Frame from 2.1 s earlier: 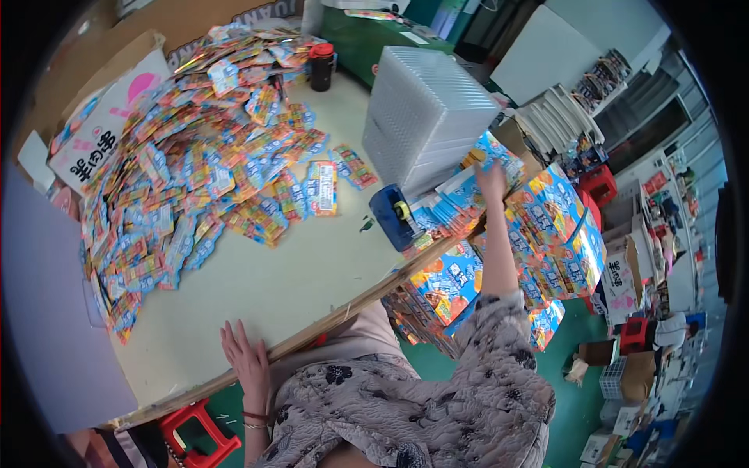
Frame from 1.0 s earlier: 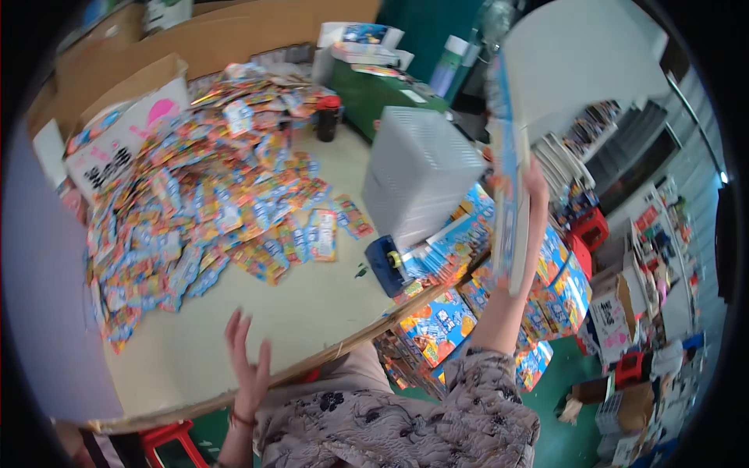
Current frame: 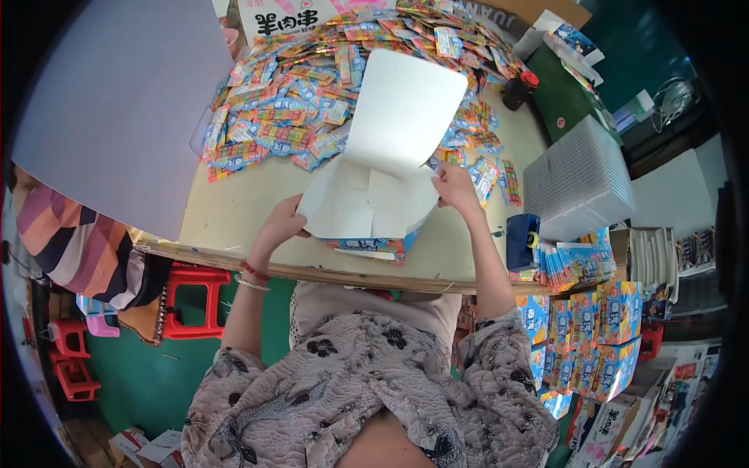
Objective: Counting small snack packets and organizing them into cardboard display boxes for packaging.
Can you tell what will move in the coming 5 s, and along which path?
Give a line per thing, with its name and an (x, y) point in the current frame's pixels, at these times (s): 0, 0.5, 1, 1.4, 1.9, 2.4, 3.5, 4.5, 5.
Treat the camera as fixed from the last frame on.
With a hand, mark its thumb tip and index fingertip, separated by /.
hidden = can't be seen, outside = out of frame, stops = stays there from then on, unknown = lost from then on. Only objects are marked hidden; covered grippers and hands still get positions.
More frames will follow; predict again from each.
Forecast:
cardboard display box with white interior: (380, 175) (374, 174) (377, 167) (384, 164) (290, 159) (293, 157) (300, 150) stops
clear ribbed plastic tray: hidden hidden hidden hidden hidden (608, 158) (608, 159) (689, 116) (317, 156)
left hand: (308, 221)/(318, 196) (359, 243)/(344, 231) (346, 242)/(339, 246) (368, 269)/(350, 255) (337, 250)/(313, 246) (317, 239)/(295, 233) (390, 235)/(392, 225) (582, 224)/(613, 206) (407, 286)/(419, 272)
right hand: (435, 181)/(438, 186) (392, 203)/(375, 192) (373, 197)/(369, 193) (368, 197)/(366, 188) (437, 189)/(435, 174) (615, 201)/(617, 196) (620, 201)/(622, 198) unknown

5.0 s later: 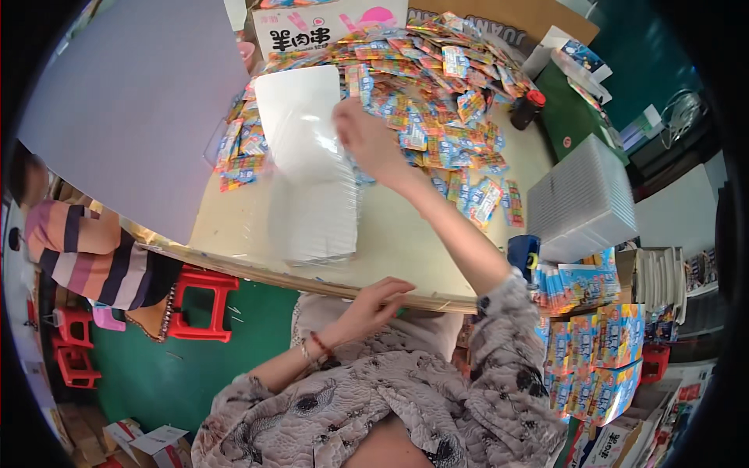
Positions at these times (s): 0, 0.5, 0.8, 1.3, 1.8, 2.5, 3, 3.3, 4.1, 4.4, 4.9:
clear ribbed plastic tray: (316, 175) (318, 218) (310, 223) stops
bunch of colorful snack packets: hidden hidden hidden (439, 162) (438, 183) (384, 173) (382, 228) (380, 218) (401, 255) (396, 249) (412, 265)
left hand: (401, 303)/(413, 289) (362, 391)/(382, 386) outside (402, 145)/(388, 153) (394, 140)/(370, 135) (355, 156)/(349, 154) (377, 206)/(360, 199) (379, 205)/(355, 194) (386, 231)/(380, 224) (387, 250)/(359, 225) (398, 276)/(392, 240)
right hand: (337, 123)/(335, 125) (313, 182)/(306, 178) (409, 138)/(412, 133) (453, 146)/(459, 149) (435, 177)/(454, 165) (406, 217)/(422, 184) (403, 224)/(417, 199) (424, 217)/(439, 196) (402, 265)/(425, 218) (405, 282)/(405, 234) (455, 260)/(457, 241)

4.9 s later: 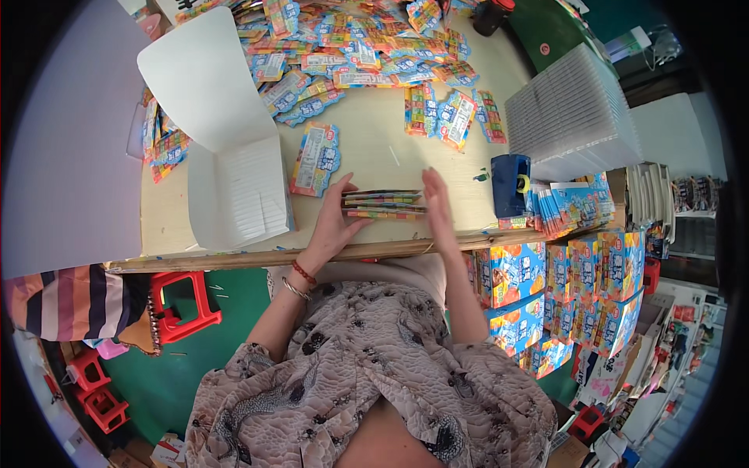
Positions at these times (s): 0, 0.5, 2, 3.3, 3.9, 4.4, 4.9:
bunch of colorful snack packets: (384, 205) (351, 219) (362, 210) (364, 218) stops
blue and orange snack packet: (420, 110) (420, 110) (420, 110) (448, 78) (373, 185) (371, 182) hidden
small bunch of colorful snack packets: hidden hidden hidden hidden (423, 76) (414, 132) (422, 130)
left hand: (370, 220)/(354, 179) (342, 236)/(325, 213) (348, 232)/(318, 174) (350, 239)/(338, 192) (355, 242)/(334, 186) (353, 246)/(335, 191) (352, 244)/(339, 193)
right hand: (434, 193)/(432, 167) (337, 151)/(307, 149) (401, 147)/(400, 151) (457, 94)/(457, 88) (427, 90)/(416, 71) (425, 160)/(414, 146) (452, 141)/(456, 131)

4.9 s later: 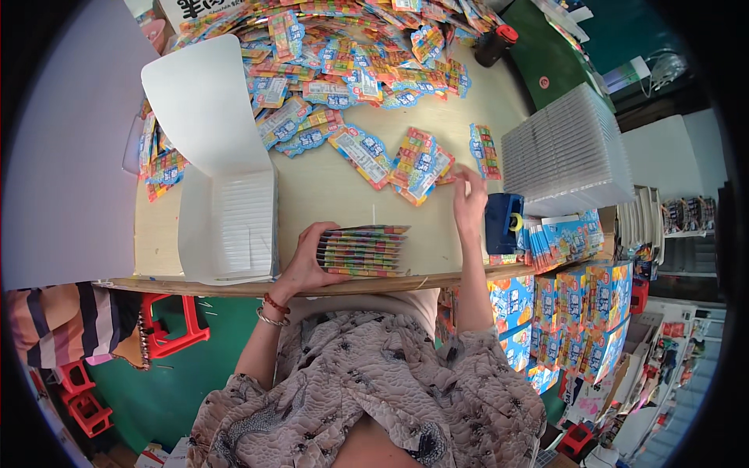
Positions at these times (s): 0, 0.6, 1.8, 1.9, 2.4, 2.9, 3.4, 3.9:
blue and orange snack packet: (362, 154) (362, 154) (346, 194) (351, 189) (388, 188) (371, 217) hidden hidden
small bunch of colorful snack packets: (419, 165) (411, 173) (423, 181) stops
left hand: (346, 277)/(335, 227) (347, 275)/(337, 228) (352, 277)/(341, 223) (353, 279)/(341, 225) (351, 277)/(340, 223) (352, 277)/(330, 204) (352, 278)/(334, 211) (351, 279)/(326, 204)
right hand: (448, 178)/(453, 167) (394, 169)/(416, 135) (371, 205)/(344, 166) (378, 198)/(349, 163) (387, 178)/(379, 171) (396, 191)/(381, 179) (430, 227)/(407, 204) (406, 240)/(398, 212)

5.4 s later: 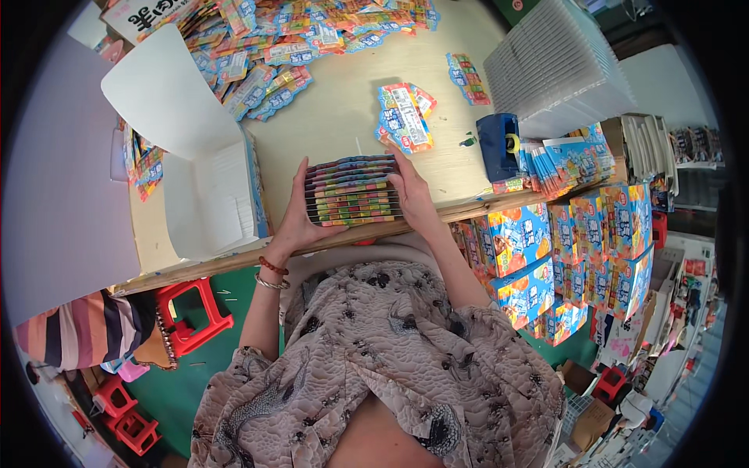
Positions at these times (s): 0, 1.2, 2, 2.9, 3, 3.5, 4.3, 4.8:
cardboard display box with white interior: (194, 150) (194, 150) (221, 143) (235, 130) (238, 129) (235, 131) (188, 89) (179, 94)
clear ribbed plastic tray: (222, 195) (222, 195) (230, 170) (246, 161) (247, 162) (244, 167) (210, 117) (205, 118)
bunch of colorful snack packets: (352, 191) (225, 215) (240, 199) (254, 195) (253, 194) (258, 203) (230, 144) (227, 147)
left hand: (347, 230)/(305, 156) (220, 249)/(193, 189) (235, 241)/(220, 169) (233, 238)/(233, 174) (231, 238)/(232, 172) (251, 234)/(229, 176) (228, 178)/(199, 127) (233, 184)/(202, 125)
right hand: (392, 174)/(393, 146) (254, 236)/(220, 174) (256, 213)/(253, 210) (260, 235)/(263, 231) (265, 232)/(268, 231) (248, 195)/(249, 177) (239, 88)/(248, 69) (384, 49)/(398, 41)

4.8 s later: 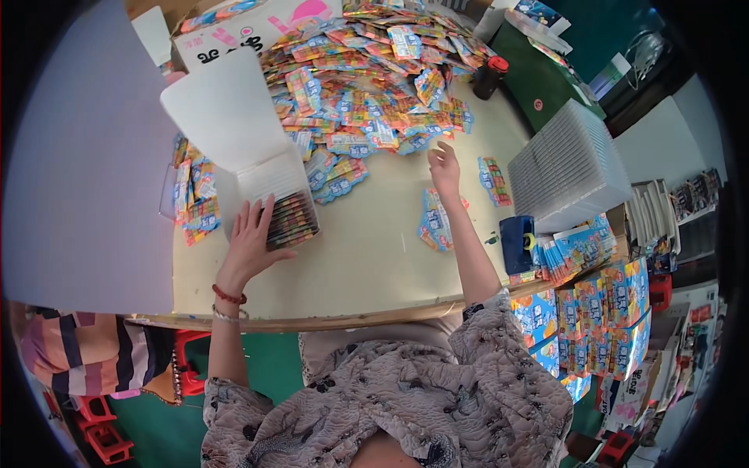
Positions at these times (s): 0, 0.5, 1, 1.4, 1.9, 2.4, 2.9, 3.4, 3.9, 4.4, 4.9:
bunch of colorful snack packets: hidden hidden (357, 125) (380, 190) (379, 209) (382, 224) (353, 242) (371, 256) (381, 272) (389, 259) (388, 264)
blue and orange snack packet: hidden hidden hidden hidden (433, 167) (433, 167) (433, 167) (433, 167) (433, 167) (422, 172) (395, 246)
left hand: (288, 256)/(270, 196) (371, 149)/(361, 152) (364, 141)/(355, 143) (367, 220)/(363, 218) (365, 231)/(366, 232) (367, 253)/(345, 226) (350, 271)/(336, 253) (403, 296)/(388, 253) (372, 280)/(360, 241) (373, 278)/(368, 241) (380, 273)/(355, 229)
right hand: (427, 152)/(438, 144) (434, 127)/(440, 139) (423, 140)/(432, 136) (453, 161)/(456, 157) (408, 197)/(407, 190) (423, 229)/(392, 197) (425, 210)/(414, 192) (391, 262)/(385, 244) (404, 264)/(386, 241) (446, 174)/(420, 161) (400, 242)/(396, 239)

